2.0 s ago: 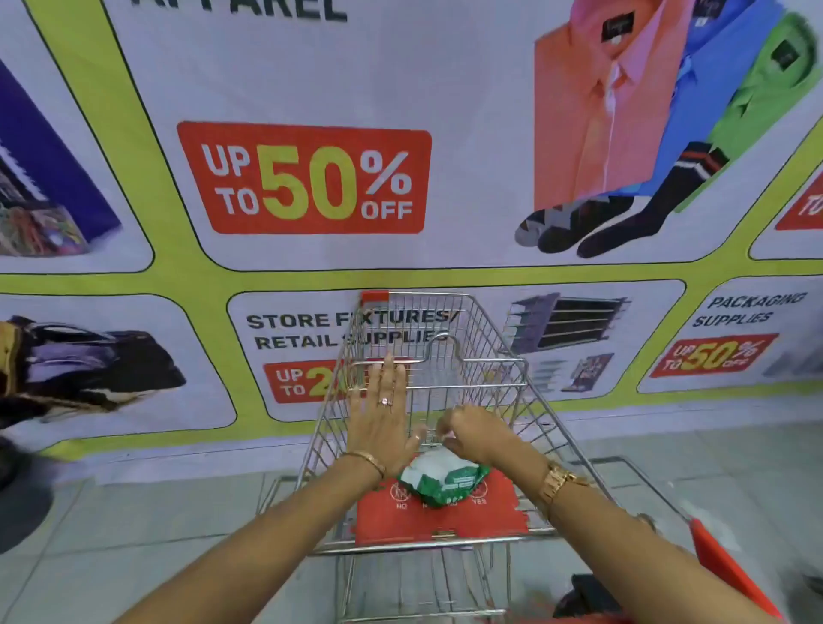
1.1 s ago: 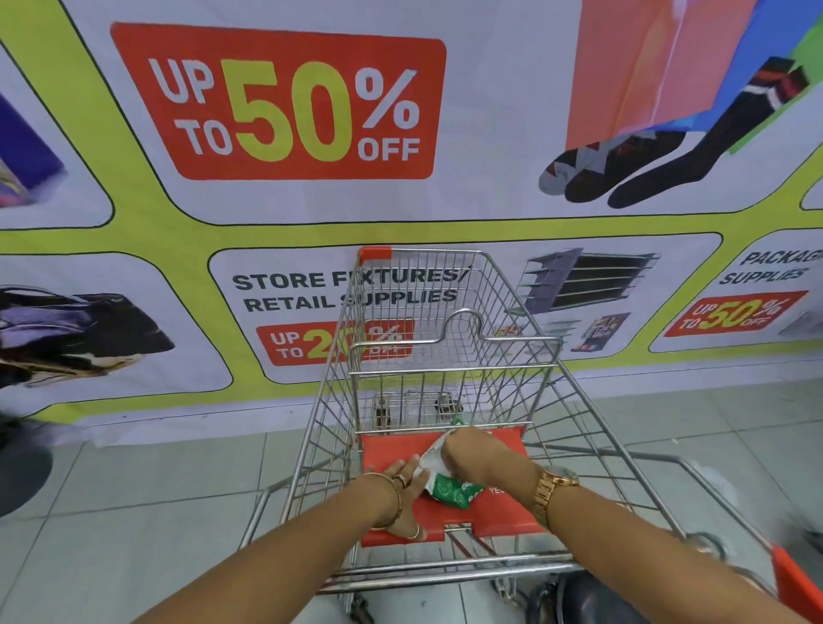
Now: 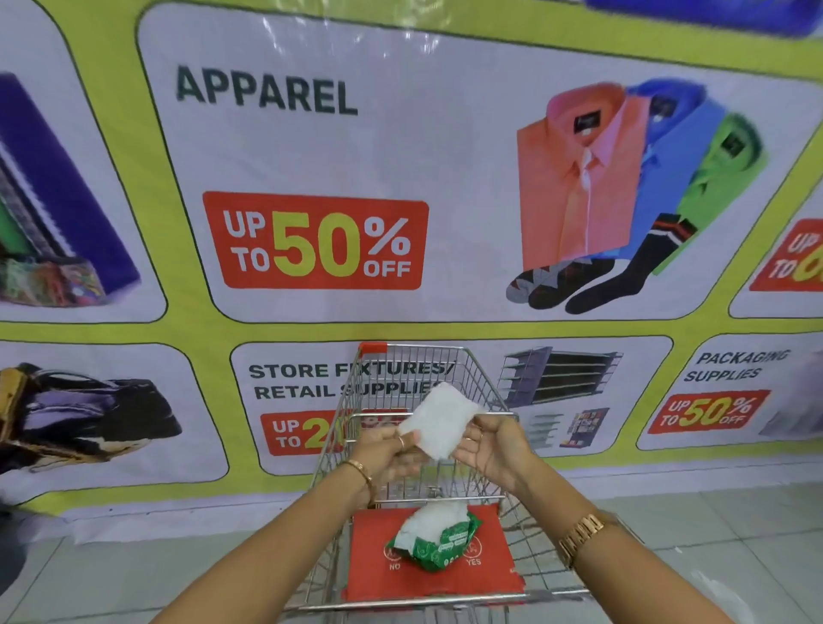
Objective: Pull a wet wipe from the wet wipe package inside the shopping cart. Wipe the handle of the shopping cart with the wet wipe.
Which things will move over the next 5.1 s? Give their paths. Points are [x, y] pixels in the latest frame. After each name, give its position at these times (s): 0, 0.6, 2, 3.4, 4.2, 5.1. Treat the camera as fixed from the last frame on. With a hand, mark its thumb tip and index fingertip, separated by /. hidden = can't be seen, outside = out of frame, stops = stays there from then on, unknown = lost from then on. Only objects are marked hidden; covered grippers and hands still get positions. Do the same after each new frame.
white wet wipe: [440, 419] [418, 413] outside outside outside outside
left hand: [421, 439]/[421, 439] [411, 416]/[411, 410] outside [270, 610]/[262, 553] [269, 600]/[251, 548] [274, 610]/[249, 560]
right hand: [472, 422]/[457, 419] [439, 426]/[433, 415] outside outside outside outside

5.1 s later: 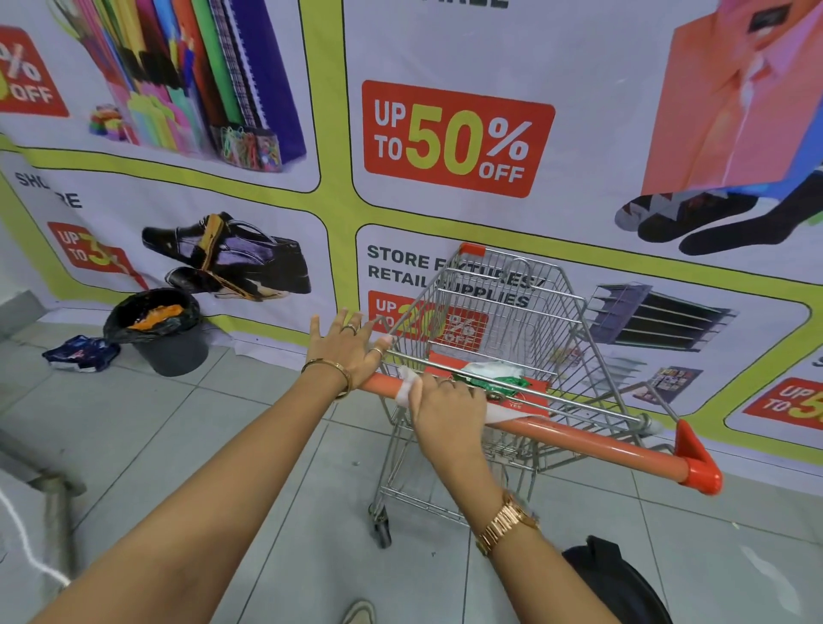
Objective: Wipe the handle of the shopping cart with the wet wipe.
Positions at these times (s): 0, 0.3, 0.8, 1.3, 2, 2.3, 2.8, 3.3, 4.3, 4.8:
white wet wipe: [453, 404] [534, 421] [553, 430] [511, 408] [577, 429] [500, 407] [624, 445] [591, 444] [557, 434] [576, 441]
left hand: [384, 336]/[370, 317] [388, 337]/[373, 315] [387, 339]/[371, 314] [417, 345]/[399, 319] [422, 346]/[402, 320] [431, 349]/[406, 321] [430, 350]/[402, 324] [429, 353]/[400, 324] [433, 351]/[408, 321] [435, 352]/[407, 324]
right hand: [426, 391]/[432, 414] [499, 408]/[499, 427] [515, 421]/[513, 444] [504, 412]/[501, 411] [547, 419]/[544, 452] [477, 408]/[476, 420] [574, 420]/[561, 451] [541, 420]/[533, 429] [507, 406]/[503, 425] [518, 408]/[512, 422]

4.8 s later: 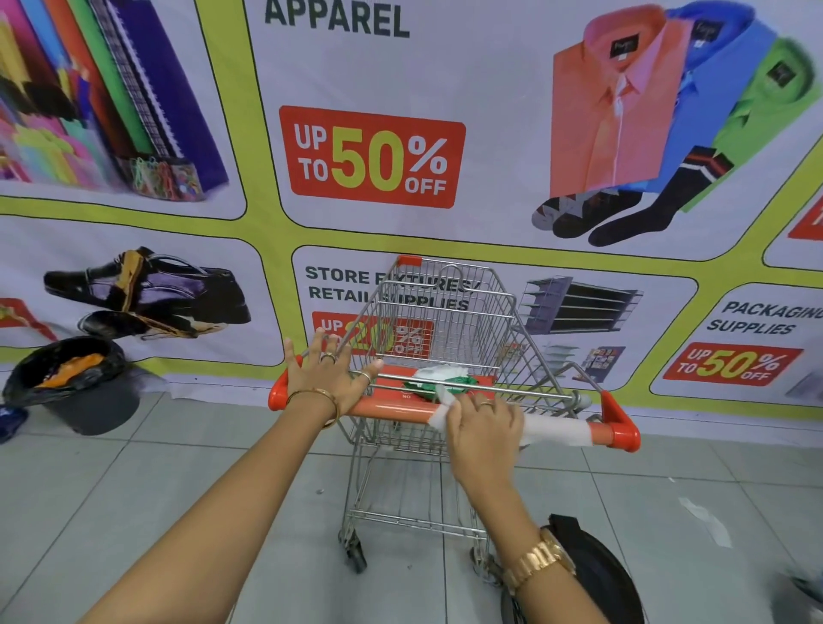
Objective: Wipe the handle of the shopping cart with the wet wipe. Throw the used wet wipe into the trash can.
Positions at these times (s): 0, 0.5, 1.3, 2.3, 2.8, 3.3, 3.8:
white wet wipe: [514, 423] [542, 425] [478, 300] [754, 470] [812, 560] [717, 559] [627, 571]
left hand: [378, 361]/[349, 339] [376, 361]/[346, 340] [455, 307]/[449, 322] [701, 422]/[688, 417] [753, 498]/[742, 498] [675, 522]/[651, 511] [617, 553]/[595, 541]
right hand: [460, 401]/[458, 416] [493, 400]/[486, 422] [529, 263]/[502, 242] outside outside [814, 572]/[781, 553] [737, 556]/[691, 563]

